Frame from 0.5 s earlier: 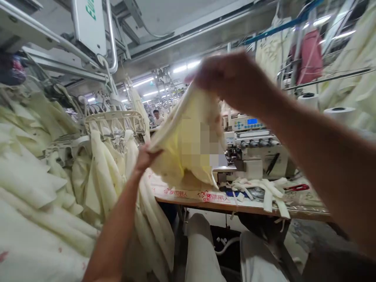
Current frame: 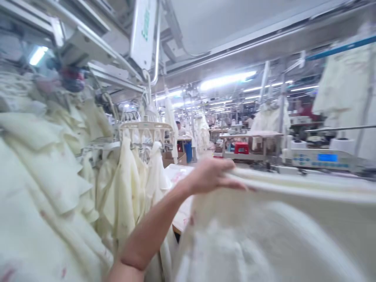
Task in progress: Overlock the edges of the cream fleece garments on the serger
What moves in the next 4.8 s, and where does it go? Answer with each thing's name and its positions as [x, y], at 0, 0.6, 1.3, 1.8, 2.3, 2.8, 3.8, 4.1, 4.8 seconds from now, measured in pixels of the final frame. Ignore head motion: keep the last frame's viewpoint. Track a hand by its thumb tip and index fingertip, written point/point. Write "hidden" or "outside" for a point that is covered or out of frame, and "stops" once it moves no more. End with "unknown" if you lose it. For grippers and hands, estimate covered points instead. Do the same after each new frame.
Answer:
cream fleece garment: [270, 231] [212, 243] [208, 249] [211, 251] [209, 243] [209, 238] [207, 239] [206, 237] [206, 236]
left hand: [249, 187]/[230, 178] [265, 200]/[269, 197] [279, 208]/[279, 210] [275, 204]/[276, 208] [276, 203]/[278, 203] [288, 234]/[297, 231] [300, 226]/[294, 210] [310, 264]/[300, 237] [282, 224]/[292, 220]

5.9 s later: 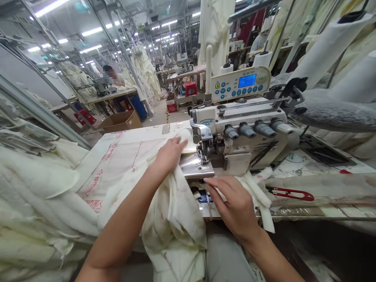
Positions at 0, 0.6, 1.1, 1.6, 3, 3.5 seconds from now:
cream fleece garment: [164, 204] [177, 216] [169, 233] [157, 227] [167, 216] [168, 215]
left hand: [172, 152]/[186, 144] [193, 200]/[190, 200] [185, 208]/[183, 211] [182, 229]/[182, 227] [186, 221]/[185, 218] [185, 217]/[185, 219]
right hand: [212, 187]/[206, 183] [222, 171]/[216, 176] [221, 232]/[225, 205] [192, 220]/[195, 238] [204, 217]/[209, 233] [203, 217]/[208, 232]

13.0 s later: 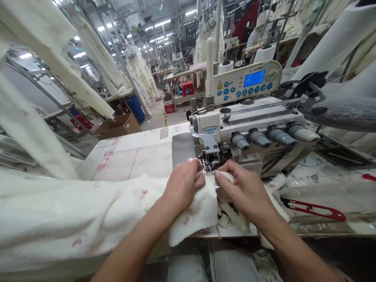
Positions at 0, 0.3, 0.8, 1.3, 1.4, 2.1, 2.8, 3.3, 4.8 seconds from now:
cream fleece garment: [112, 215] [114, 214] [105, 216] [114, 218] [118, 211] [122, 215] [112, 216] [120, 210] [54, 274]
left hand: [199, 173]/[201, 174] [199, 172]/[199, 174] [197, 168]/[198, 171] [197, 170]/[197, 172] [198, 171]/[196, 173] [209, 217]/[219, 207] [218, 219]/[223, 214] [193, 160]/[188, 156] [86, 249]/[87, 223]
right hand: [217, 174]/[219, 177] [219, 173]/[221, 174] [230, 189]/[231, 182] [215, 194]/[217, 208] [220, 195]/[222, 210] [216, 215]/[214, 209] [238, 217]/[227, 208] [230, 199]/[219, 193] unknown

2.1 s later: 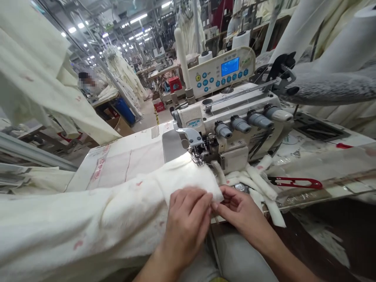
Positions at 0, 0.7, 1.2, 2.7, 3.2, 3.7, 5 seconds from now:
cream fleece garment: [117, 219] [106, 222] [116, 215] outside hidden hidden hidden
cream fleece garment: hidden hidden hidden hidden [18, 230] outside [80, 235]
left hand: [204, 207]/[211, 196] [211, 207]/[215, 202] [184, 155]/[179, 152] [83, 259]/[81, 233] unknown
right hand: [210, 204]/[208, 199] [230, 202]/[219, 196] [221, 187]/[210, 182] unknown

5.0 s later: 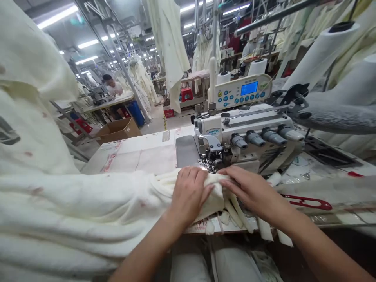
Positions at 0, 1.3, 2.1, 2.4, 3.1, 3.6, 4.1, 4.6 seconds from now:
cream fleece garment: [106, 215] [123, 206] [130, 199] [133, 212] [127, 212] [121, 207] [122, 210] [101, 207]
left hand: [217, 188]/[212, 181] [203, 169]/[203, 172] [203, 172]/[205, 168] [219, 223]/[225, 213] [227, 218]/[230, 220] [201, 167]/[197, 162] [194, 152]/[191, 152] [183, 138]/[180, 137]
right hand: [222, 181]/[217, 178] [218, 184]/[225, 205] [222, 195]/[222, 198] [227, 216]/[224, 215] [239, 212]/[223, 201] [240, 214]/[232, 217] [227, 181]/[222, 181] [223, 196]/[219, 188]

